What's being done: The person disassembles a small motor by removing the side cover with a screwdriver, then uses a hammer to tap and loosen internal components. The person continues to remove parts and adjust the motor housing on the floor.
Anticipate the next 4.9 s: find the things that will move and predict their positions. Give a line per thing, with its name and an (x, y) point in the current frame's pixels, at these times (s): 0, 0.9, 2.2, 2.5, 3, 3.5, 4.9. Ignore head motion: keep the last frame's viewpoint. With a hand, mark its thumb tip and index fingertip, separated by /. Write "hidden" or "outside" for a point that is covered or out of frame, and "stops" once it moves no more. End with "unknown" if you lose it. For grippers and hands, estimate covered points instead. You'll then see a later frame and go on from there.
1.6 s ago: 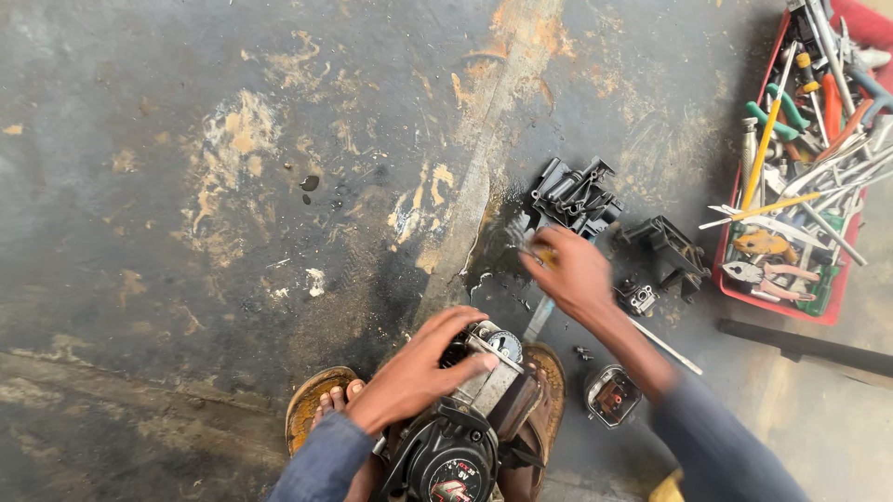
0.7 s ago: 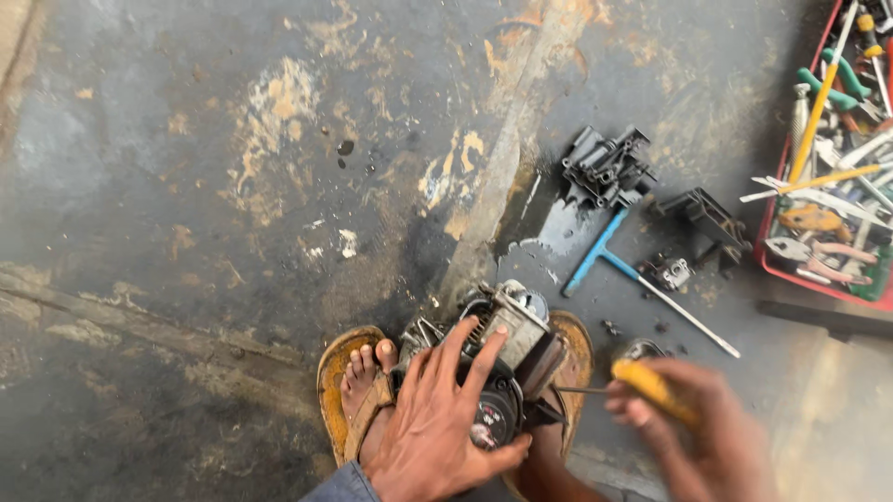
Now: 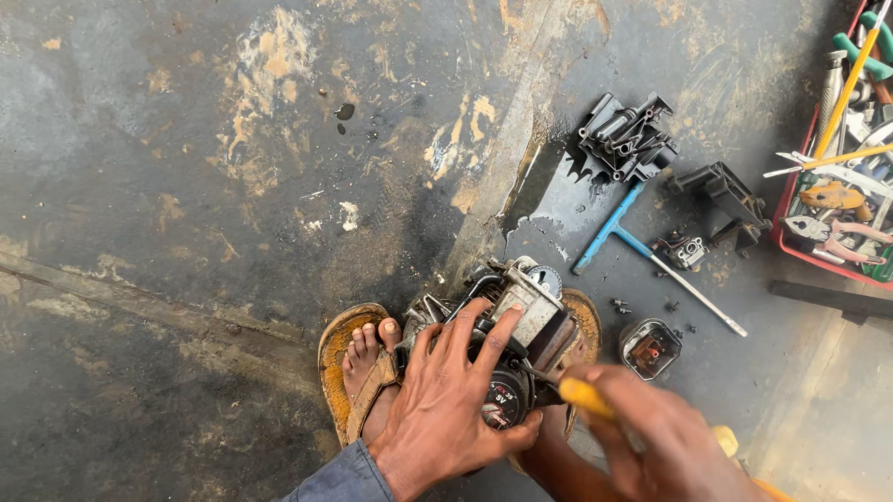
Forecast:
small engine with black starter cover: (491, 351) (481, 356) (481, 356) (466, 354) (454, 359) (399, 383) (408, 425)
yellow T-handle screwdriver: (579, 393) (559, 423) (536, 492) (564, 421) (577, 450) (513, 473) (546, 472)
left hand: (532, 425)/(509, 305) (525, 431)/(518, 310) (511, 434)/(520, 318) (511, 420)/(495, 321) (477, 354)/(466, 337) (440, 492)/(439, 349) outside/(448, 381)
right hand: (587, 417)/(601, 372) (593, 434)/(596, 428) outside/(498, 500) (578, 440)/(551, 390) (607, 465)/(564, 389) (494, 464)/(504, 436) (589, 478)/(577, 446)

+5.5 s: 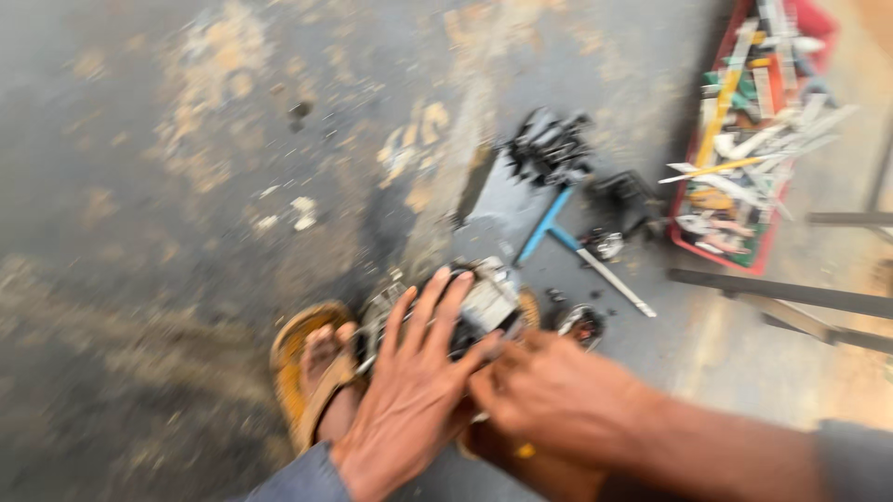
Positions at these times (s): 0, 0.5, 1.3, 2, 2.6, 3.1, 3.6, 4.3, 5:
small engine with black starter cover: (449, 332) (500, 323) (562, 329) (514, 368) (497, 375) (499, 373) (500, 375) (573, 351) (581, 368)
yellow T-handle screwdriver: (516, 439) (522, 378) (570, 388) (578, 399) (576, 398) (584, 393) (578, 399) (616, 357) (605, 404)
pink-handled pliers: (712, 230) (712, 230) (772, 227) (583, 385) hidden hidden (601, 373) (595, 271) (603, 277)
left hand: (462, 400)/(484, 338) (497, 365)/(508, 352) (551, 356)/(574, 347) (522, 384)/(548, 374) (519, 387)/(542, 376) (528, 389)/(547, 376) (523, 385)/(543, 373) (607, 438)/(632, 394) (621, 487)/(621, 420)
right hand: (507, 406)/(504, 378) (610, 387)/(594, 323) (820, 208)/(831, 206) (632, 426)/(627, 362) (655, 426)/(627, 386) (624, 440)/(608, 388) (633, 423)/(637, 366) (614, 284)/(625, 257) (566, 430)/(544, 342)

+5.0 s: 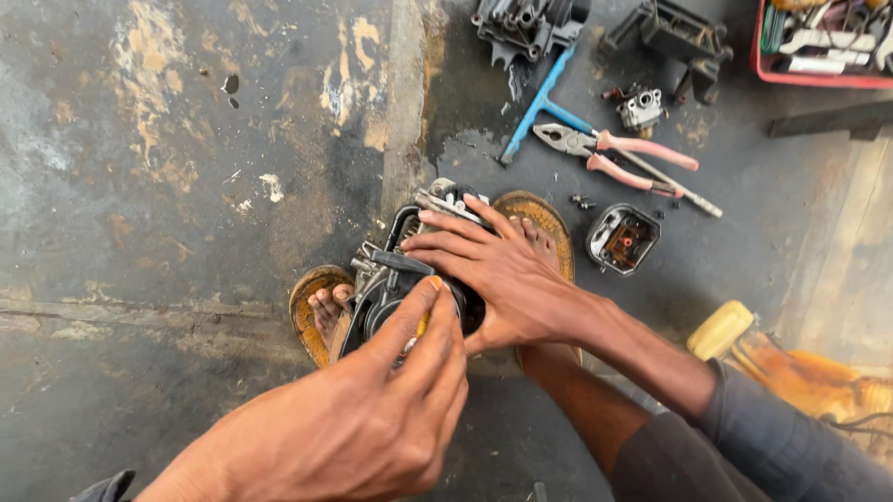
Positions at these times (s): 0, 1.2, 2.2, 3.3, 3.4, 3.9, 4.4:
small engine with black starter cover: (419, 279) (455, 272) (387, 261) (362, 264) (354, 264) stops
yellow T-handle screwdriver: (420, 323) (467, 319) (432, 293) (413, 305) (402, 269) (381, 284) (372, 321)
left hand: (434, 434)/(448, 341) (452, 351)/(452, 302) (397, 382)/(392, 351) (397, 336)/(391, 312) (395, 322)/(404, 298) (384, 309)/(382, 268) (381, 345)/(355, 281)
right hand: (449, 357)/(412, 253) (453, 367)/(432, 252) (425, 317)/(399, 255) (425, 304)/(392, 245) (421, 325)/(388, 248) (429, 319)/(403, 262) (416, 302)/(385, 241)

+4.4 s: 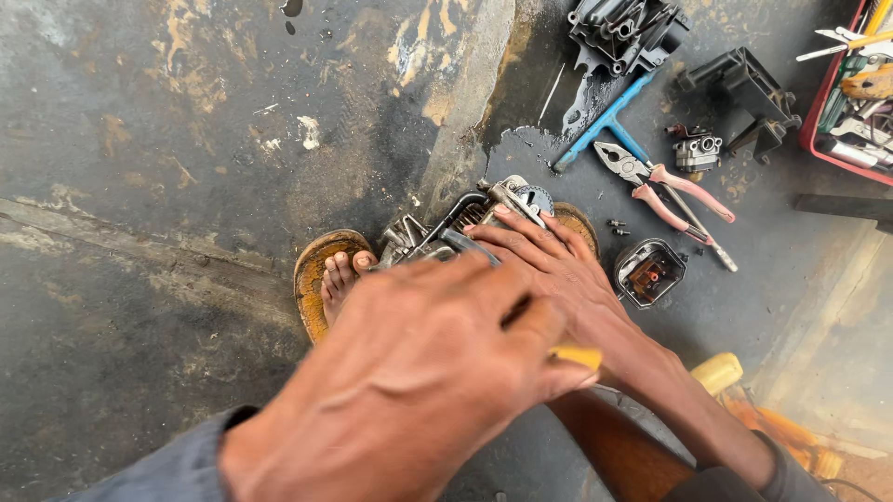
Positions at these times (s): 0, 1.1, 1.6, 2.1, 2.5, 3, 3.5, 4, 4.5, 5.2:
small engine with black starter cover: (467, 265) (457, 265) (450, 266) (449, 267) (463, 258) (467, 255) (462, 257) (452, 262) stops
yellow T-handle screwdriver: (565, 356) (510, 369) (541, 348) (545, 291) (538, 347) (518, 352) (538, 317) (538, 342) (530, 354) (519, 373)
left hand: (576, 385)/(543, 305) (525, 384)/(569, 317) (525, 379)/(531, 301) (537, 360)/(559, 321) (552, 385)/(537, 297) (532, 406)/(517, 323) (568, 387)/(570, 303) (533, 368)/(547, 301) (542, 367)/(563, 295) (542, 397)/(591, 322)
right hand: (495, 315)/(475, 245) (492, 334)/(471, 260) (480, 306)/(461, 232) (489, 303)/(470, 240) (489, 327)/(475, 236) (498, 330)/(487, 261) (500, 353)/(483, 271) (488, 340)/(471, 258) (488, 326)/(468, 248) (488, 346)/(469, 259)

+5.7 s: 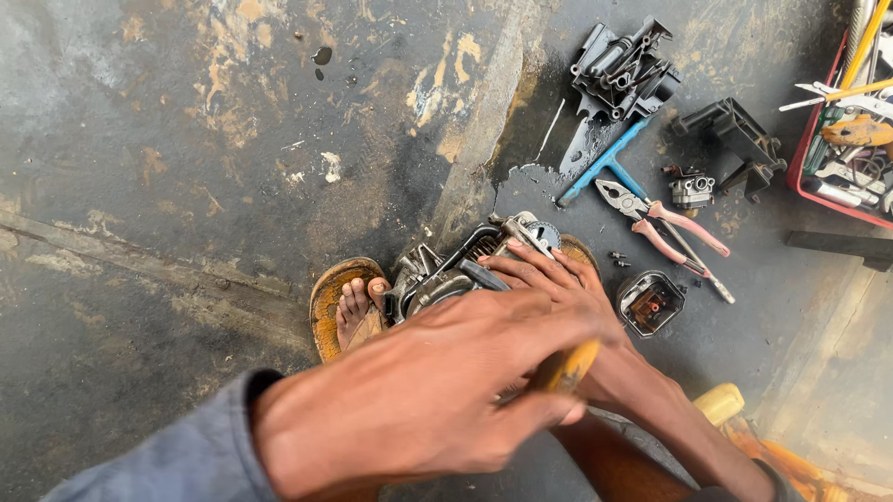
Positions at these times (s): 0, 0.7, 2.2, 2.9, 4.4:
yellow T-handle screwdriver: (569, 368) (542, 378) (544, 357) (583, 327) (618, 374)
left hand: (569, 401)/(603, 310) (565, 389)/(572, 369) (576, 392)/(567, 318) (553, 346)/(569, 311) (655, 424)/(675, 350)
right hand: (503, 365)/(490, 286) (504, 369)/(490, 279) (518, 353)/(520, 317) (539, 330)/(529, 297) (540, 355)/(523, 325)

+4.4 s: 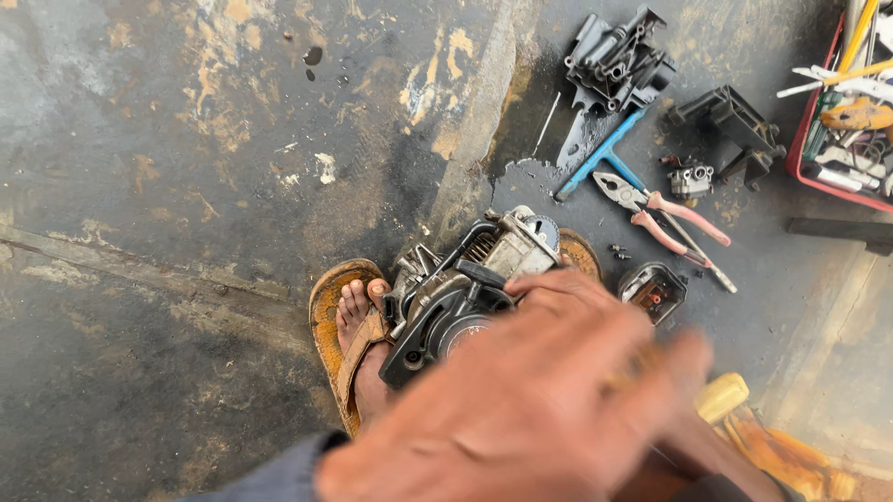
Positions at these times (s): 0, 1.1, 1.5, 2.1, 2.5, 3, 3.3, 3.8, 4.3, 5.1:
small engine with black starter cover: (467, 300) (467, 300) (467, 300) (467, 300) (467, 300) (467, 300) (467, 300) (476, 306) (487, 292) (487, 295)
yellow T-handle screwdriver: (628, 374) (505, 294) (544, 310) (295, 164) (405, 247) (587, 303) (647, 304) (704, 385) (601, 394) (573, 397)
left hand: (668, 425)/(685, 347) (547, 291)/(500, 295) (557, 306)/(537, 296) (357, 120)/(309, 149) (442, 265)/(417, 243) (575, 359)/(608, 274) (576, 388)/(625, 281) (451, 417)/(507, 312) (460, 432)/(523, 287) (467, 436)/(531, 289)
right hand: (546, 352)/(527, 323) (616, 373)/(599, 360) (626, 368)/(595, 353) (648, 338)/(637, 329) (665, 307)/(672, 292) (734, 285)/(699, 260) (652, 318)/(618, 279) (651, 387)/(644, 376) (586, 424)/(574, 383) (581, 434)/(558, 384)

